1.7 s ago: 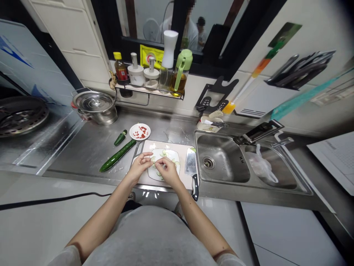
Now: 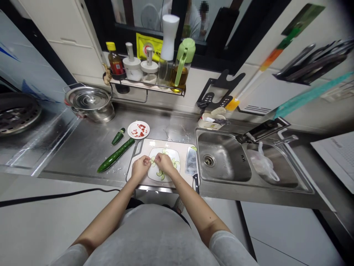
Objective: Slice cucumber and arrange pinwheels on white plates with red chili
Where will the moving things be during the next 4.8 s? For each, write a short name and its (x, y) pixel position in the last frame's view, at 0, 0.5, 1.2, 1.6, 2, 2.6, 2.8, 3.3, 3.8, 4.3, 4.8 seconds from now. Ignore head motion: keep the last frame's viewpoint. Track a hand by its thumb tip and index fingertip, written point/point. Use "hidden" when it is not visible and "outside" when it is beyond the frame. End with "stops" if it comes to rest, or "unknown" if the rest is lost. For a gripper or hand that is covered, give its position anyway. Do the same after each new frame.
left hand: (149, 163)/(150, 160) (148, 162)/(151, 160) (149, 161)/(150, 160) (153, 159)/(151, 159) (153, 159)/(151, 159) (153, 158)/(151, 159) (150, 157)/(149, 155) (135, 142)/(135, 141) (139, 129)/(140, 129) (142, 128)/(144, 128) (142, 127)/(141, 128)
right hand: (156, 160)/(155, 160) (156, 159)/(155, 160) (159, 158)/(159, 158) (160, 160)/(160, 160) (160, 160)/(160, 160) (161, 159)/(161, 160) (164, 162)/(164, 162) (176, 162)/(174, 164) (174, 159)/(172, 162) stops

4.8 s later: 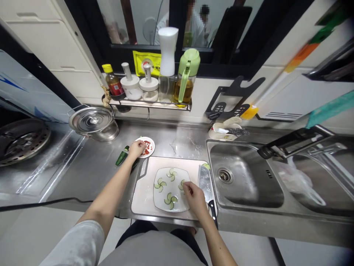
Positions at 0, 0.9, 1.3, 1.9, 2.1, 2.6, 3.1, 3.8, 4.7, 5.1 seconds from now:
red chili piece: (146, 146) (159, 159) (171, 170) (174, 170) (172, 174) stops
left hand: (146, 145)/(145, 145) (158, 162)/(158, 160) (168, 172)/(167, 169) (163, 167)/(161, 164) (166, 173)/(166, 171) (167, 174)/(167, 172) (169, 173)/(168, 173) (169, 174)/(169, 173) (124, 149)/(134, 151) (137, 148)/(137, 147)
right hand: (185, 185)/(182, 187) (175, 176)/(173, 177) (173, 172)/(172, 172) (178, 169)/(177, 171) (174, 173)/(174, 175) (174, 174)/(173, 177) (174, 174)/(173, 177) (173, 175)/(173, 175) (182, 182)/(181, 185) (184, 183)/(183, 186)

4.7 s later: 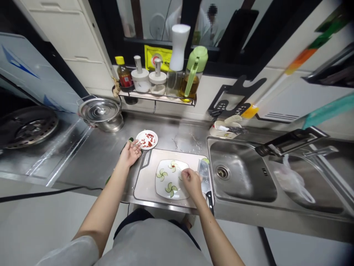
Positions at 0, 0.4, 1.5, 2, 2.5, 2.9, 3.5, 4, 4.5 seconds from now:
red chili piece: hidden hidden hidden (150, 144) (167, 158) (176, 166) (187, 172) (184, 178) (184, 177)
left hand: (130, 139)/(139, 141) (142, 140)/(141, 139) (143, 144)/(142, 145) (151, 144)/(149, 145) (168, 158)/(167, 156) (177, 166)/(175, 163) (175, 171)/(173, 169) (181, 177)/(181, 176) (181, 176)/(181, 176)
right hand: (184, 172)/(182, 175) (185, 173)/(184, 176) (186, 173)/(185, 177) (187, 174)/(185, 177) (180, 165)/(177, 165) (177, 169)/(176, 170) (190, 172)/(188, 174) (186, 178)/(185, 179) (185, 177)/(185, 179)

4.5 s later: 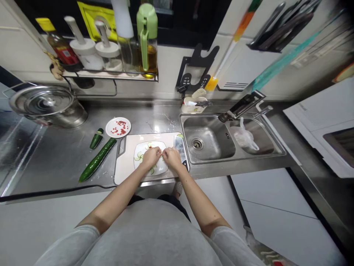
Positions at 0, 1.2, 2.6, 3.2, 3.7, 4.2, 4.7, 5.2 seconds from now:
red chili piece: hidden hidden hidden hidden (132, 130) (151, 157) (152, 166) (152, 164)
left hand: (160, 153)/(160, 153) (159, 154)/(160, 153) (114, 126)/(118, 125) (121, 125)/(122, 124) (134, 130)/(134, 129) (153, 160)/(152, 156) (152, 167)/(152, 164) (147, 161)/(147, 158)
right hand: (164, 153)/(164, 155) (165, 152)/(164, 153) (165, 151)/(164, 153) (166, 150)/(165, 153) (164, 154)/(162, 155) (157, 159)/(155, 159) (154, 168)/(153, 170) (155, 163)/(155, 167)

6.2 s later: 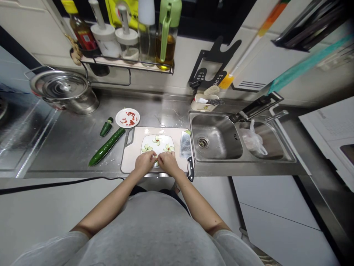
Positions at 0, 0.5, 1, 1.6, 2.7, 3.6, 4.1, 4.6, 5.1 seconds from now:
left hand: (155, 158)/(156, 156) (155, 157)/(156, 156) (156, 157)/(156, 156) (152, 147)/(151, 146) (128, 120)/(130, 120) (131, 115)/(133, 114) stops
right hand: (159, 158)/(159, 161) (159, 158)/(159, 160) (159, 158)/(159, 160) (167, 152)/(167, 153) (170, 146)/(169, 148) (171, 144)/(169, 146) (172, 146)/(171, 148) (174, 149)/(172, 150) (173, 149)/(171, 151)

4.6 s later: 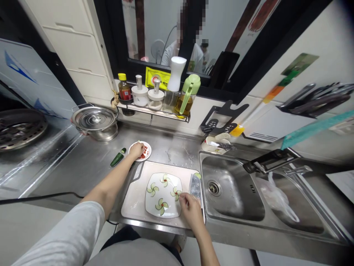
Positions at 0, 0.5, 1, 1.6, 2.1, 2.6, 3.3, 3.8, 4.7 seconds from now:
red chili piece: hidden (142, 148) (156, 188) (150, 206) (151, 203) (153, 190) stops
left hand: (143, 148)/(144, 149) (141, 148)/(143, 148) (154, 187)/(155, 188) (147, 204)/(148, 207) (148, 204)/(150, 206) (145, 189)/(146, 187) (149, 187)/(149, 185) (150, 187)/(149, 184) (145, 184)/(146, 183)
right hand: (182, 197)/(179, 197) (180, 197)/(178, 198) (164, 191)/(163, 191) (153, 208)/(152, 210) (154, 204)/(154, 208) (156, 189)/(156, 192) (154, 187)/(154, 190) (155, 187)/(154, 189) (161, 185)/(159, 187)

